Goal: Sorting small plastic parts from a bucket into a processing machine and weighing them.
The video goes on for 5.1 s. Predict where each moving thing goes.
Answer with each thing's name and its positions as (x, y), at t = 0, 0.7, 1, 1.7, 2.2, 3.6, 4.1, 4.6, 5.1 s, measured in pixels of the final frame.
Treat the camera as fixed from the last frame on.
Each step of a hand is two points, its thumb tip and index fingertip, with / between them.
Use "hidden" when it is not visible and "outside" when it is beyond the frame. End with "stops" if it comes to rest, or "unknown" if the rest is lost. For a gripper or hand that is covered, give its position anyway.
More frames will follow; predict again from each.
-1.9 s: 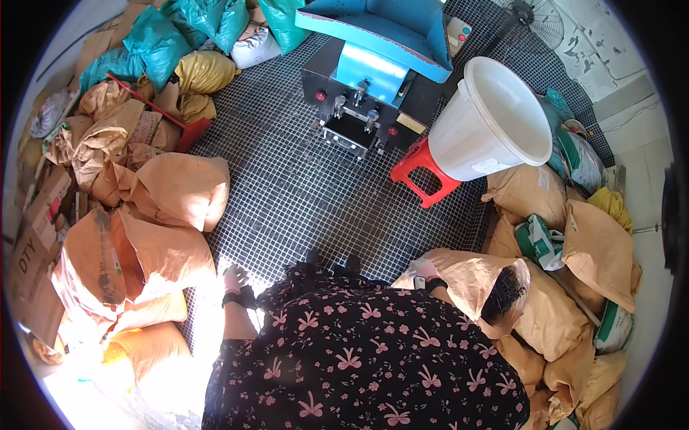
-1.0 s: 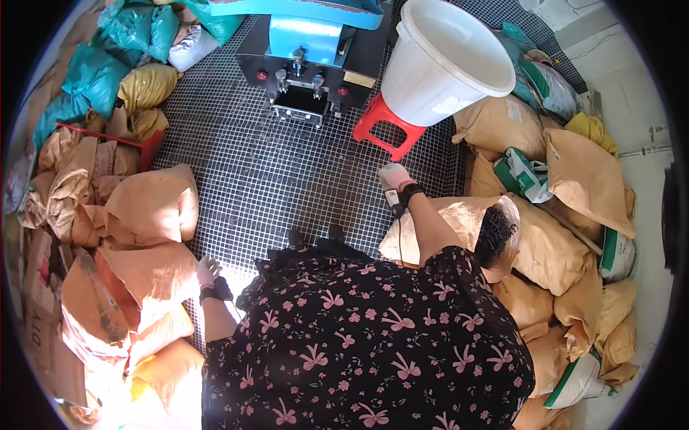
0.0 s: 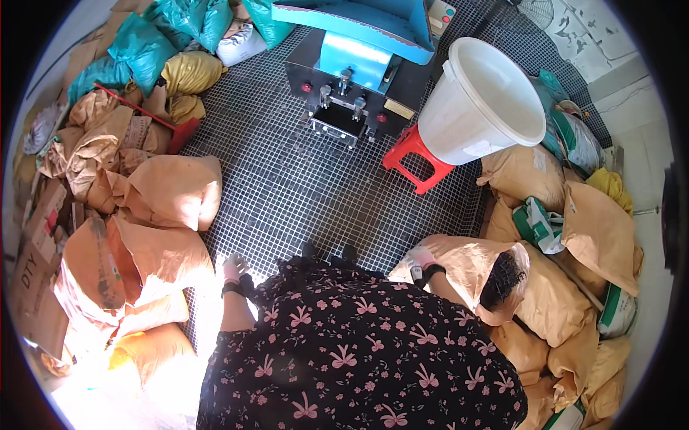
left hand: (236, 253)/(238, 253) (340, 195)/(345, 196) (363, 176)/(374, 182) (374, 173)/(384, 185) (383, 198)/(387, 191) (245, 225)/(247, 229) (224, 277)/(226, 278) (226, 264)/(229, 268) (227, 259)/(231, 256)
right hand: (409, 256)/(409, 256) (369, 132)/(372, 137) (362, 126)/(363, 130) (354, 124)/(349, 128) (360, 123)/(349, 128) (431, 255)/(428, 257) (420, 241)/(421, 246) (411, 242)/(412, 242) (416, 249)/(414, 253)

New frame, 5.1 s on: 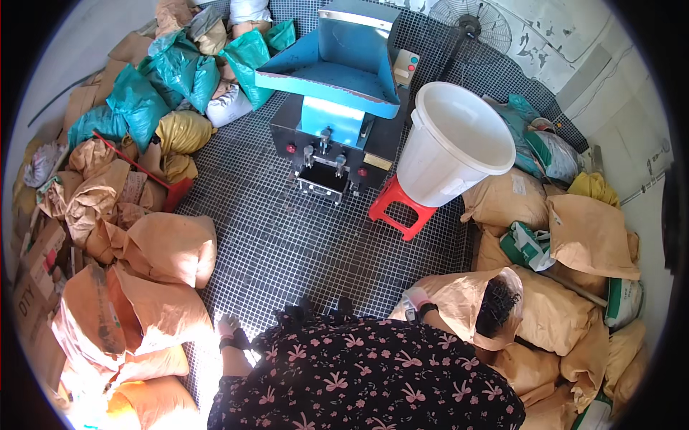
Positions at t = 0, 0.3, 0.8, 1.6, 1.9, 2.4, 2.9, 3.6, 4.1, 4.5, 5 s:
left hand: (223, 315)/(227, 313) (222, 317)/(226, 317) (221, 320)/(225, 321) (219, 319)/(223, 319) (217, 313)/(222, 313) (218, 313)/(223, 314) (231, 318)/(233, 320) (229, 308)/(231, 310) (227, 310)/(230, 312) (228, 299)/(233, 301) (241, 243)/(256, 237)
right hand: (403, 293)/(401, 297) (397, 296)/(400, 294) (392, 287)/(391, 290) (391, 286)/(392, 287) (403, 235)/(403, 237) (427, 106)/(428, 103) (410, 90)/(412, 87) (412, 87)/(410, 84) (411, 79)/(410, 78) (406, 115)/(403, 114) (326, 208)/(322, 203)

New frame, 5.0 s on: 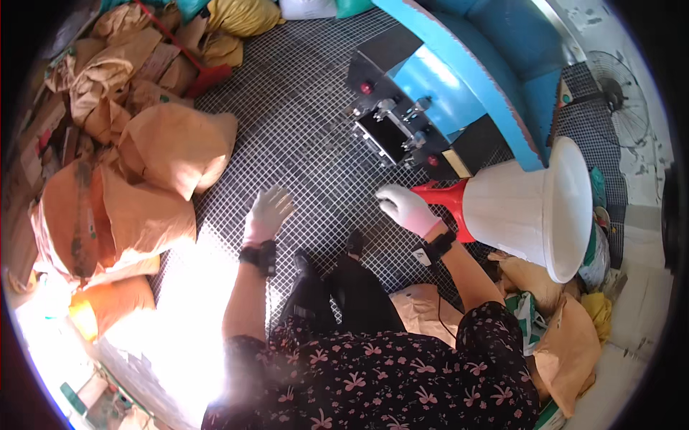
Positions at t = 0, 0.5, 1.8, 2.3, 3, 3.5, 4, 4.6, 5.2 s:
metal collection tray: (384, 133) (384, 133) (379, 139) (359, 166) (337, 178) (303, 209) (250, 262) (143, 263) (168, 253)
left hand: (258, 193)/(279, 187) (305, 172)/(335, 160) (311, 182)/(315, 178) (317, 189)/(321, 189) (292, 202)/(290, 202) (254, 234)/(253, 235) (171, 310)/(175, 308) (57, 357)/(58, 352) unknown
right hand: (383, 206)/(381, 197) (374, 153)/(374, 137) (402, 153)/(400, 159) (365, 201)/(362, 204) (384, 165)/(384, 165) (362, 197)/(361, 190) (364, 191)/(357, 181) (459, 166)/(467, 136) (496, 147)/(479, 136)

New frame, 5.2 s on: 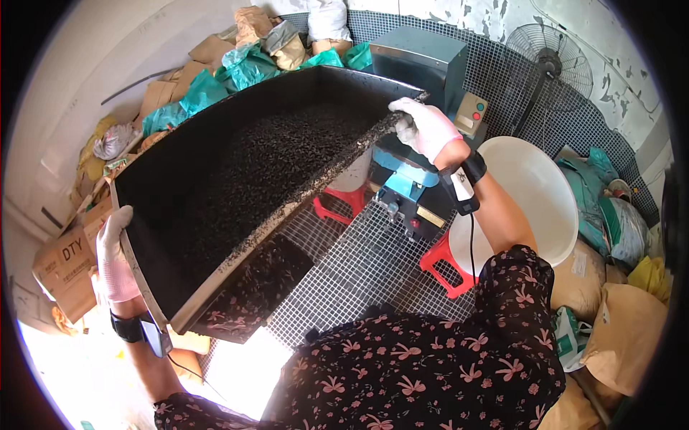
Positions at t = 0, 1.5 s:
metal collection tray: (258, 188) (306, 91)
left hand: (122, 213)/(132, 208) (116, 9)/(157, 4)
right hand: (400, 107)/(392, 109) (427, 71)/(430, 74)

